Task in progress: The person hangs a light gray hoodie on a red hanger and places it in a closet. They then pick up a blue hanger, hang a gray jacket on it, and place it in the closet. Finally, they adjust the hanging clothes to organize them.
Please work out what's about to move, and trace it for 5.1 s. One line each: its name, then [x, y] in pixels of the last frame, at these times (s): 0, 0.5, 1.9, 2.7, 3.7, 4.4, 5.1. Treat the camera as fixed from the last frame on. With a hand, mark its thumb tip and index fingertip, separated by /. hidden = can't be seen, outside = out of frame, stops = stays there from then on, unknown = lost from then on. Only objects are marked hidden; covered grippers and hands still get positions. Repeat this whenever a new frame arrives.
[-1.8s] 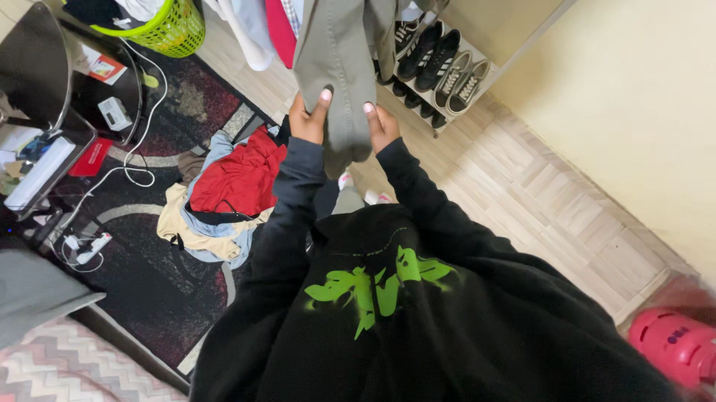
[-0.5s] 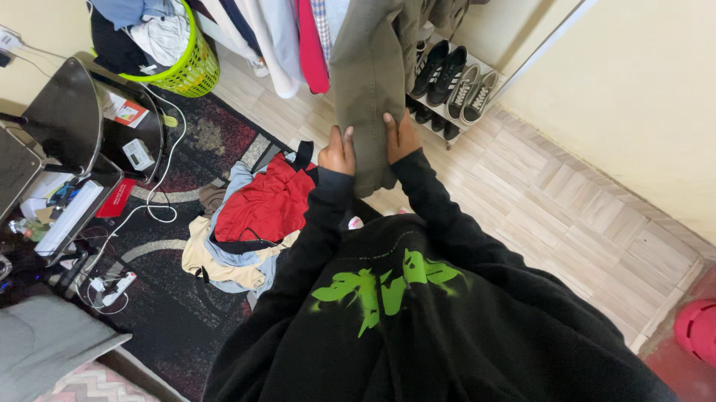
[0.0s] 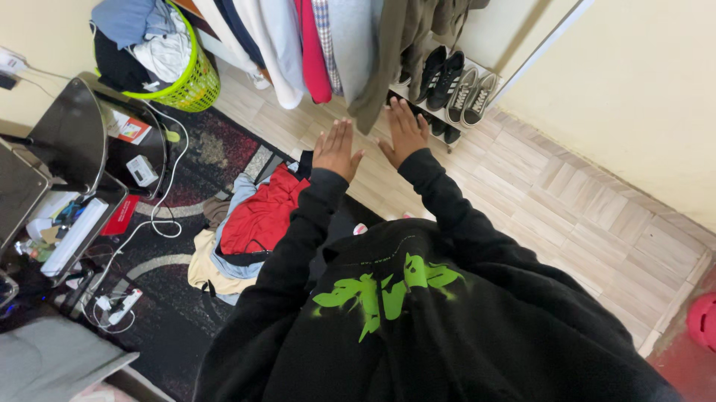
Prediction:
blue and white plaid shirt: [326, 45] [326, 45] outside outside outside [367, 1] outside
light gray hoodie: [354, 47] [354, 47] outside outside outside outside outside
left hand: [362, 151]/[347, 121] [369, 126]/[363, 83] outside outside outside [342, 45]/[341, 41] outside
right hand: [380, 142]/[391, 107] [381, 116]/[392, 71] outside outside [378, 22]/[366, 20] [389, 36]/[397, 35] outside

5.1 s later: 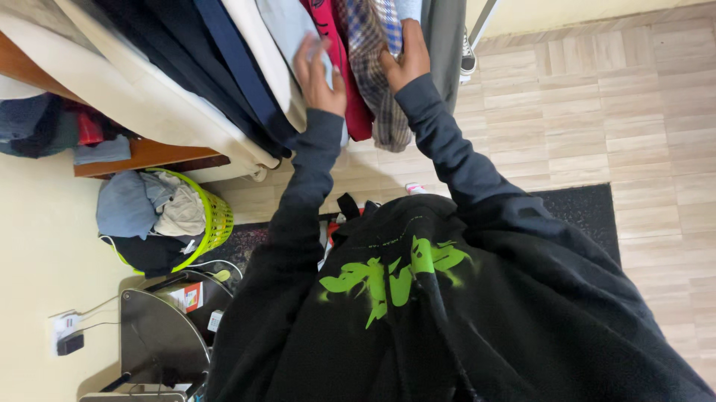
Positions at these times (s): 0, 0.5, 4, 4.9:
olive-gray jacket: [445, 50] [445, 50] outside [410, 20]
blue and white plaid shirt: [375, 65] [377, 63] [298, 20] [298, 20]
red garment with black lettering: [340, 65] [324, 62] [287, 54] [287, 54]
light gray hoodie: [409, 13] [411, 7] outside outside
left hand: [338, 71]/[332, 48] [316, 61]/[302, 56] outside outside
right hand: [385, 47]/[397, 27] [394, 41]/[407, 14] unknown

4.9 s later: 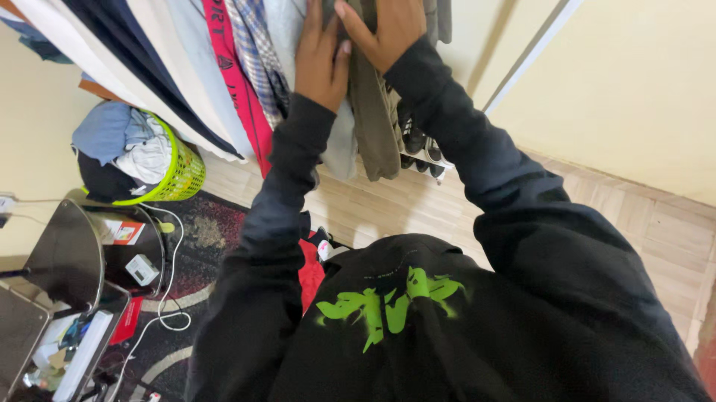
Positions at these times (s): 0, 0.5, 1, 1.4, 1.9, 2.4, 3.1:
olive-gray jacket: [368, 104] [354, 112] [324, 110] stops
light gray hoodie: [288, 45] [292, 52] [291, 116] stops
left hand: [346, 46]/[334, 9] [321, 96]/[304, 51] [270, 145]/[251, 111] [229, 199]/[206, 169] [179, 285]/[146, 265] [200, 339]/[163, 330] [275, 357]/[239, 364]

